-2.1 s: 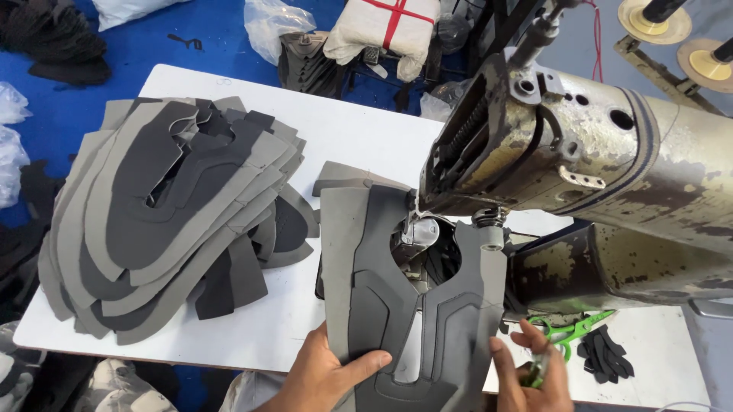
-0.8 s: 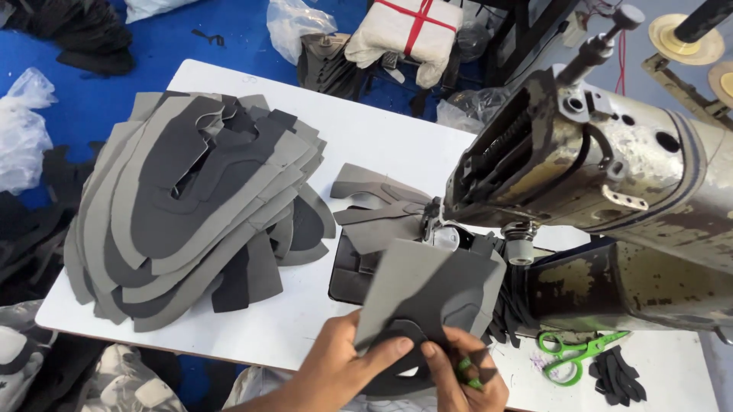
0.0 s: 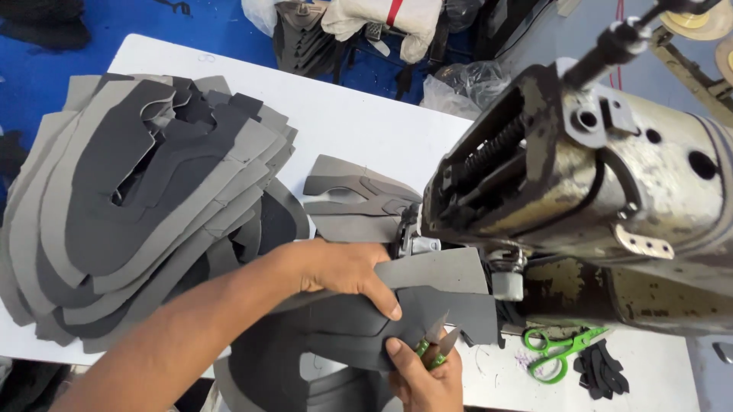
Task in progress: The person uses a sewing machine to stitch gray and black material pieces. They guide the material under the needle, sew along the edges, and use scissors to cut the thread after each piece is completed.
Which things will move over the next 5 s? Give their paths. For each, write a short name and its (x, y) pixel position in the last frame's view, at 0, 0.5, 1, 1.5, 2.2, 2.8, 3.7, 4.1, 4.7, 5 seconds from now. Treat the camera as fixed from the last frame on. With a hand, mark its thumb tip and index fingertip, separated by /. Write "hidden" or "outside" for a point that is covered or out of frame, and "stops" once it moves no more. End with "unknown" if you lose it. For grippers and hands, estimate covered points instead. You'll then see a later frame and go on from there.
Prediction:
green thread snips: (435, 347) (417, 323) (410, 293) (443, 283) (442, 279) (534, 340) (506, 368) (506, 380) (506, 379) (503, 372)
gray and black shoe upper: (366, 320) (350, 289) (347, 267) (353, 280) (353, 271) (402, 270) (407, 290) (410, 293) (412, 288) (413, 281)
left hand: (393, 313)/(397, 302) (383, 281)/(400, 266) (381, 254)/(393, 243) (391, 252)/(396, 236) (382, 252)/(398, 222) (395, 251)/(390, 236) (404, 282)/(386, 243) (401, 286)/(378, 233) (396, 283)/(373, 224) (398, 272)/(368, 210)
right hand: (394, 343)/(400, 326) (375, 314)/(380, 311) (369, 281)/(376, 291) (400, 275)/(410, 280) (403, 264)/(421, 252) (499, 311)/(520, 306) (456, 347)/(482, 311) (459, 350)/(487, 313) (455, 350)/(492, 309) (455, 345)/(493, 304)

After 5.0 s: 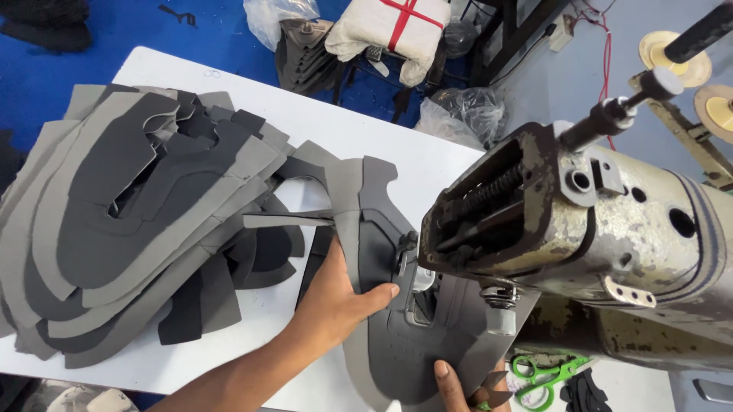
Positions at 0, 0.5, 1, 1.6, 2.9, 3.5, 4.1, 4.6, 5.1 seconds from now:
green thread snips: (490, 393) (489, 379) (497, 361) (419, 395) (291, 290) (330, 381) (442, 323) (439, 320) (452, 383)
gray and black shoe upper: (407, 298) (405, 288) (405, 277) (401, 284) (368, 277) (368, 277) (379, 291) (376, 286) (398, 285)
gray and black shoe upper: (307, 189) (307, 189) (307, 189) (307, 189) (223, 197) (289, 176) (310, 155) stops
left hand: (393, 290)/(366, 226) (392, 285)/(366, 222) (385, 270)/(373, 221) (341, 242)/(316, 201) (273, 264)/(255, 204) (292, 203)/(308, 176) (383, 277)/(392, 253) (383, 266)/(392, 245) (389, 301)/(380, 276)
right hand: (444, 363)/(483, 323) (445, 350)/(478, 315) (471, 341)/(469, 326) (440, 369)/(417, 356) (287, 263)/(279, 278) (297, 377)/(312, 329) (420, 305)/(425, 285) (416, 304)/(423, 281) (418, 370)/(452, 317)

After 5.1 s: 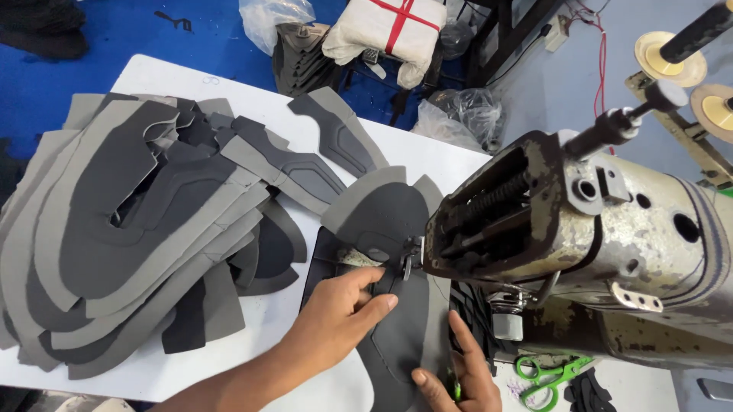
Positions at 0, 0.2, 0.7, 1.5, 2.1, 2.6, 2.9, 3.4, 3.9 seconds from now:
green thread snips: (455, 383) (464, 389) (474, 371) (461, 344) (452, 345) (469, 296) (465, 304) (473, 325) (491, 340)
gray and black shoe upper: (401, 286) (400, 292) (404, 291) (408, 275) (405, 280) (395, 265) (387, 258) (401, 227) (395, 233)
left hand: (392, 302)/(382, 278) (390, 309)/(389, 282) (378, 330)/(377, 289) (387, 272)/(401, 237) (384, 307)/(378, 249) (382, 284)/(385, 226) (381, 256)/(410, 215) (392, 231)/(400, 204) (377, 242)/(378, 224)
right hand: (420, 371)/(454, 318) (428, 369)/(452, 326) (448, 354)/(452, 343) (438, 328)/(437, 344) (428, 329)/(428, 334) (444, 286)/(438, 288) (436, 296)/(438, 281) (454, 300)/(446, 298) (475, 325)/(479, 320)

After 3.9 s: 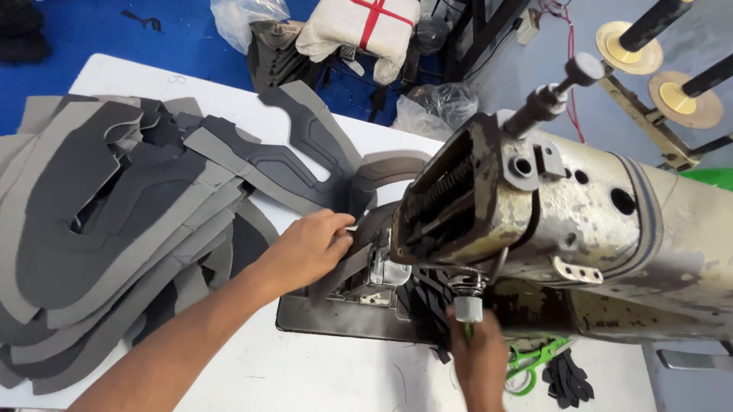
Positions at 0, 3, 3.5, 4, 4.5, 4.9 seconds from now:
green thread snips: (468, 328) outside (400, 384) (395, 378) (409, 371) (400, 361)
gray and black shoe upper: (366, 229) (416, 279) stops
gray and black shoe upper: (105, 206) (378, 373) (350, 366) (349, 361) (351, 354) (352, 354)
curved black trim strip: hidden outside (351, 353) stops
left hand: (349, 238)/(350, 221) (323, 389)/(327, 354) (326, 411)/(330, 398) outside/(326, 393) outside/(322, 367) outside/(324, 368)
right hand: (452, 315)/(457, 310) outside/(530, 410) (360, 385)/(374, 358) (356, 382)/(367, 353) (371, 367)/(383, 335) (357, 366)/(373, 338)

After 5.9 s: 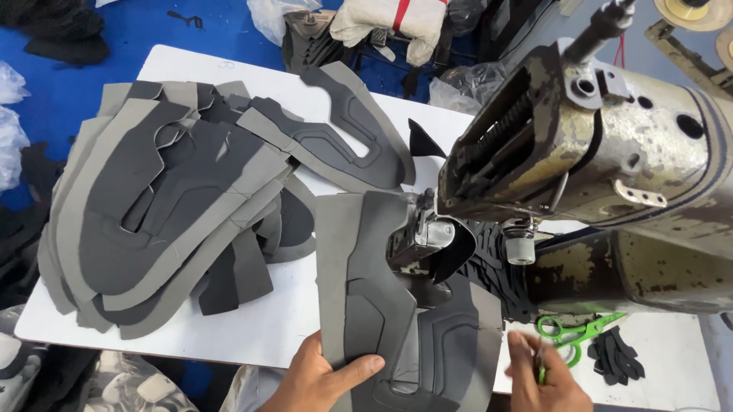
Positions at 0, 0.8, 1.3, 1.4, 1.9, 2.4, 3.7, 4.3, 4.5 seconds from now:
green thread snips: (539, 364) (528, 392) (529, 382) (529, 382) (529, 381) (526, 379) (467, 362) (493, 365) (486, 358)
gray and black shoe upper: (407, 320) (423, 325) (421, 325) (423, 326) (422, 327) (420, 324) (405, 319) (443, 324) (436, 316)
curved black trim strip: (396, 311) (392, 308) (395, 311) (395, 311) (395, 309) (393, 309) (402, 347) (445, 329) (439, 321)
left hand: (376, 359)/(376, 330) (377, 362)/(373, 326) (379, 366)/(373, 340) (380, 367)/(374, 341) (380, 368)/(374, 341) (378, 366)/(370, 334) (364, 397)/(369, 367) (426, 338)/(413, 318) (424, 319)/(412, 309)
right hand: (507, 339)/(514, 334) (493, 376)/(511, 345) (492, 372)/(504, 345) (491, 372)/(502, 345) (493, 371)/(501, 348) (490, 371)/(502, 345) (416, 357)/(429, 333) (451, 344)/(464, 335) (445, 336)/(455, 327)

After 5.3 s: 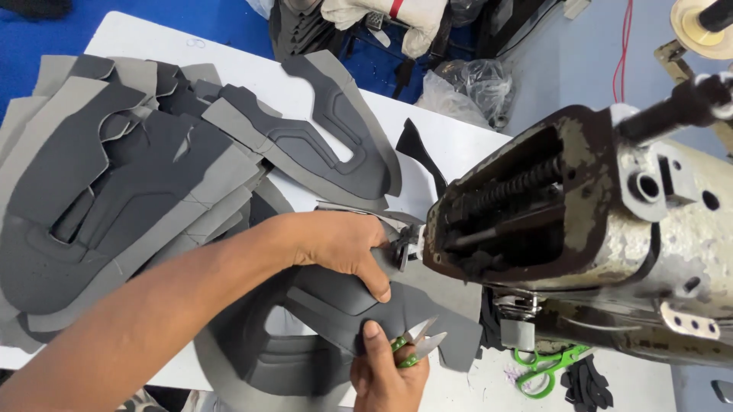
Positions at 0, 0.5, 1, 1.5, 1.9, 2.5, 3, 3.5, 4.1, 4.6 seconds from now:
green thread snips: (417, 346) (416, 320) (430, 312) (453, 309) (449, 296) (523, 378) (519, 394) outside (507, 411) outside
gray and black shoe upper: (344, 315) (345, 294) (346, 303) (354, 303) (357, 288) (405, 307) (412, 313) stops
curved black trim strip: (357, 326) (357, 295) (367, 304) (384, 294) (384, 281) (403, 281) stops
left hand: (382, 298)/(390, 281) (386, 275)/(384, 268) (377, 294)/(389, 268) (391, 283)/(398, 256) (386, 268)/(403, 244) (397, 274)/(397, 251) (395, 300)/(397, 278) (397, 318)/(393, 293) (401, 302)/(399, 286) (400, 315)/(391, 304)
right hand: (371, 327)/(380, 319) (376, 298)/(379, 311) (392, 298)/(405, 305) (409, 294)/(432, 277) (413, 275)/(428, 270) (493, 368)/(517, 344) (459, 383)/(492, 339) (442, 386)/(484, 333) (442, 386)/(484, 337) (443, 378)/(483, 336)

